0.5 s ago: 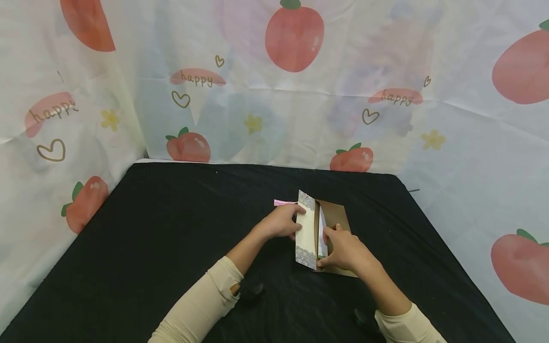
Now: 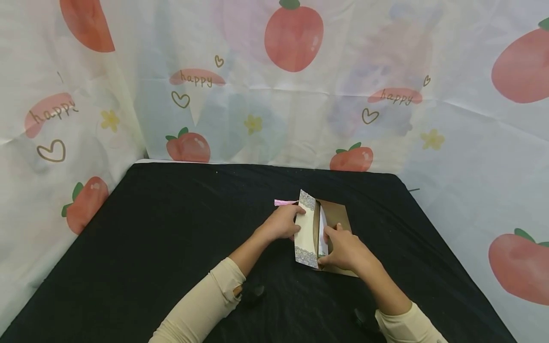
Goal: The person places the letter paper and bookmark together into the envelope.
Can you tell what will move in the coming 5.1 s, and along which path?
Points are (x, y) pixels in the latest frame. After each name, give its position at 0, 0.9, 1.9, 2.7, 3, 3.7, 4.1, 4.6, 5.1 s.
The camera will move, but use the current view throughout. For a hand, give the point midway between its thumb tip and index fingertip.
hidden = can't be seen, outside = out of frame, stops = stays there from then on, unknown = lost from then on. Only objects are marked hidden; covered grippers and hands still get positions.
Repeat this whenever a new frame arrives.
left hand: (310, 219) (312, 221) (314, 220) (319, 222) (319, 223) (323, 224) stops
right hand: (330, 253) (328, 250) (329, 248) (330, 246) (330, 245) (325, 245) (326, 248) (327, 247) (333, 240)

